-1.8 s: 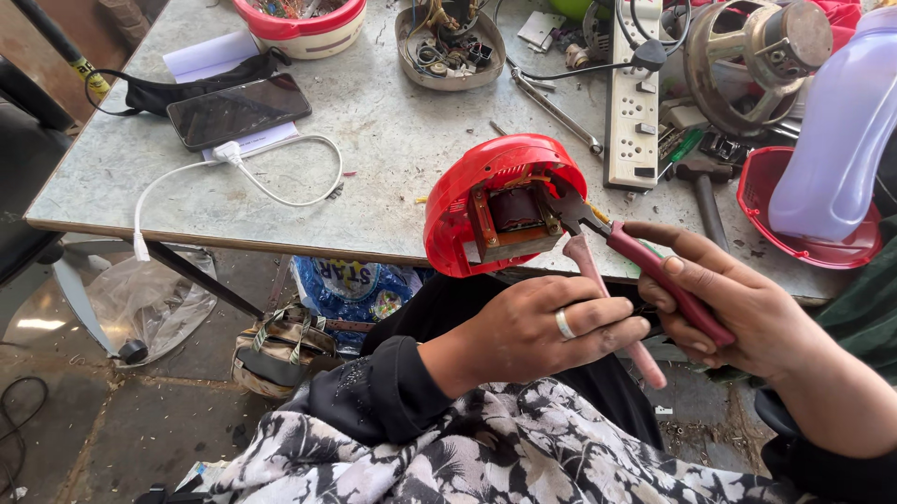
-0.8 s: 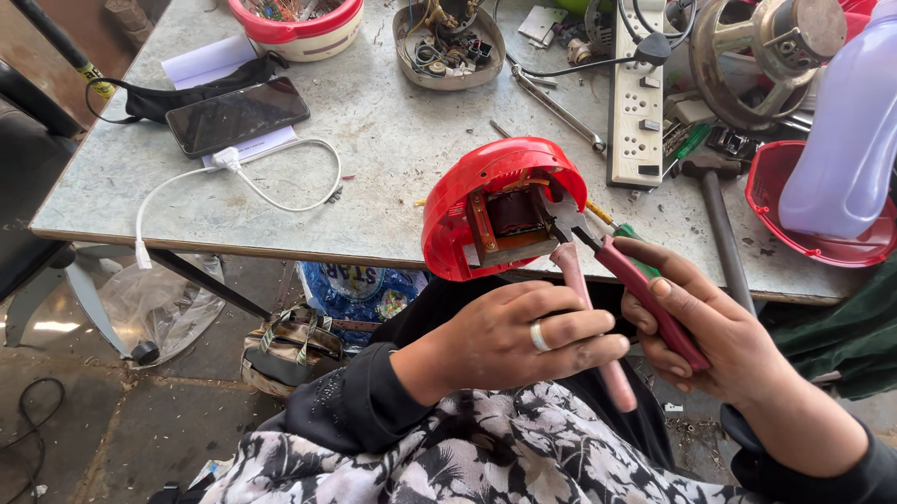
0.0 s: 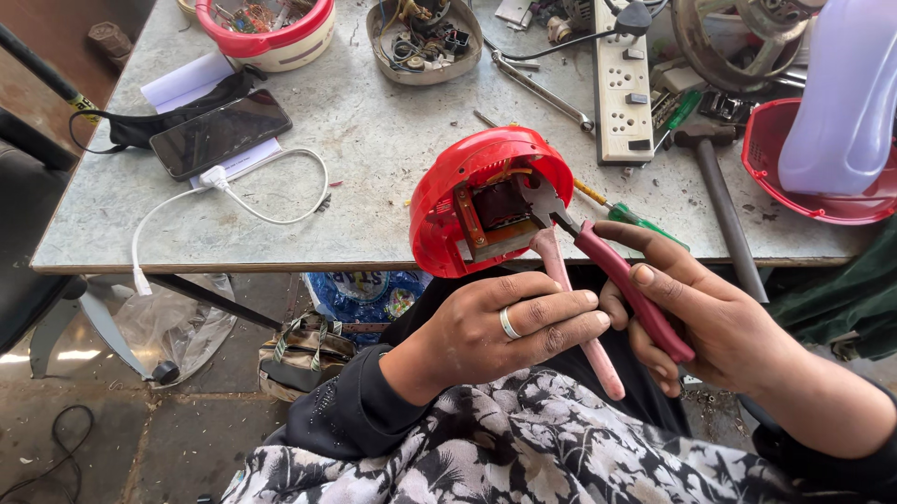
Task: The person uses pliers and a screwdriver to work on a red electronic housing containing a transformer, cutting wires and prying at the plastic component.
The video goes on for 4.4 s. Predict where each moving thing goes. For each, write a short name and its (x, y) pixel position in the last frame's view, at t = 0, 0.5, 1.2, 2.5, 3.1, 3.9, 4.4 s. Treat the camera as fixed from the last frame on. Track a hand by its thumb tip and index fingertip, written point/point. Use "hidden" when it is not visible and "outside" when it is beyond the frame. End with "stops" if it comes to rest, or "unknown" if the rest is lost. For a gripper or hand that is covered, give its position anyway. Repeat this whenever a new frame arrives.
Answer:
pliers with pink and red handles: (577, 258) (579, 255) (570, 251) (600, 263) (580, 267) (571, 265) (567, 266)
left hand: (565, 332)/(597, 318) (552, 334)/(589, 308) (548, 321)/(578, 298) (618, 316)/(651, 277) (653, 361)/(689, 329) (572, 274)/(607, 38) (519, 172)/(523, 142)
right hand: (651, 268)/(601, 227) (664, 272)/(613, 231) (643, 267)/(595, 230) (645, 248)/(592, 240) (609, 267)/(587, 273) (632, 269)/(563, 268) (616, 259)/(544, 258)

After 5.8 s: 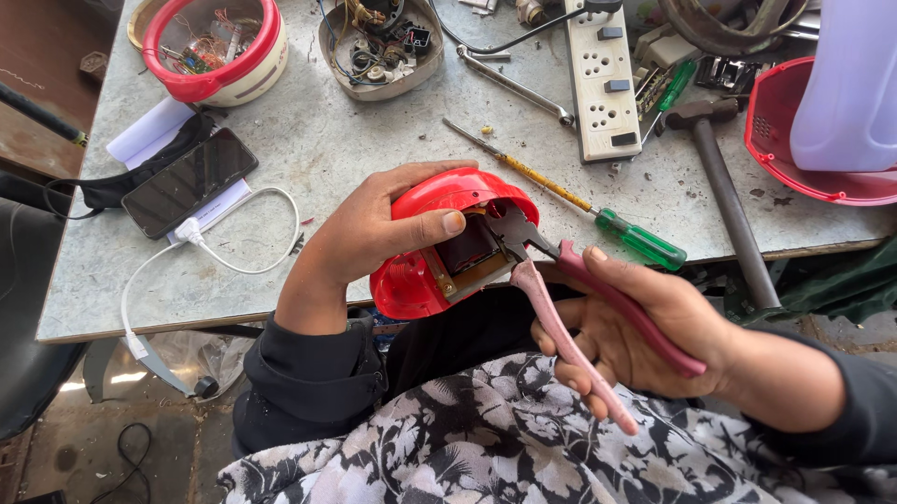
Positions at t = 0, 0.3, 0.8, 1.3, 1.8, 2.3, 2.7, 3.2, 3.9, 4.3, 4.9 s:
pliers with pink and red handles: (565, 288) (549, 287) (569, 307) (577, 296) (579, 293) (570, 288) (538, 305) (564, 298) (580, 299) stops
right hand: (599, 252)/(527, 278) (534, 319)/(518, 316) (582, 311)/(539, 296) (604, 296)/(559, 288) (613, 288)/(569, 292) (601, 264)/(549, 287) (563, 279)/(497, 304) (585, 255)/(522, 292) (588, 250)/(538, 299) (579, 259)/(538, 290) (591, 285)/(516, 304)

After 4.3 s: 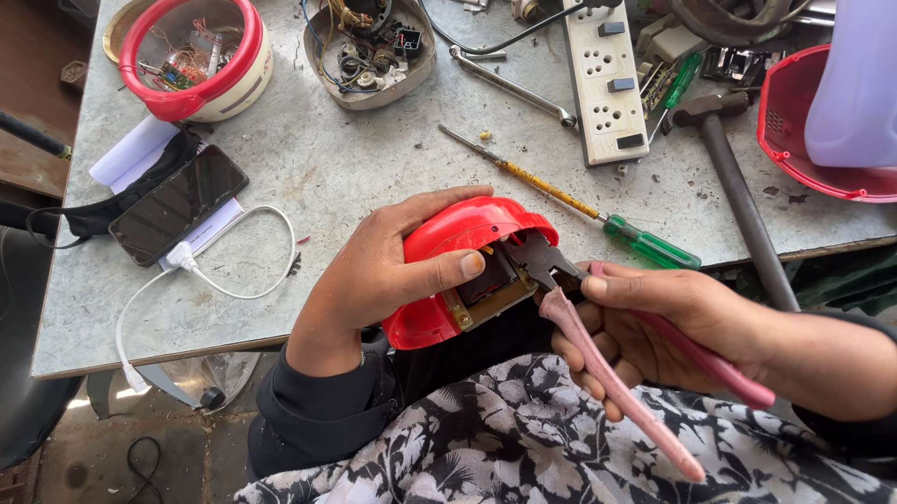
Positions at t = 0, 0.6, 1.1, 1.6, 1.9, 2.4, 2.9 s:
red plastic housing with transformer: (467, 269) (465, 269) (470, 274) (471, 277) (465, 277) (489, 266) (505, 272)
pliers with pink and red handles: (594, 316) (593, 319) (584, 337) (585, 332) (602, 343) (702, 318) (640, 264)
left hand: (478, 266)/(485, 200) (479, 271)/(486, 204) (485, 280)/(491, 207) (485, 279)/(488, 207) (483, 276)/(500, 203) (510, 250)/(474, 188) (550, 242)/(523, 205)
right hand: (595, 280)/(552, 313) (610, 311)/(530, 329) (587, 318)/(527, 347) (572, 329)/(541, 343) (600, 379)/(565, 356) (696, 348)/(651, 297) (620, 260)/(605, 253)

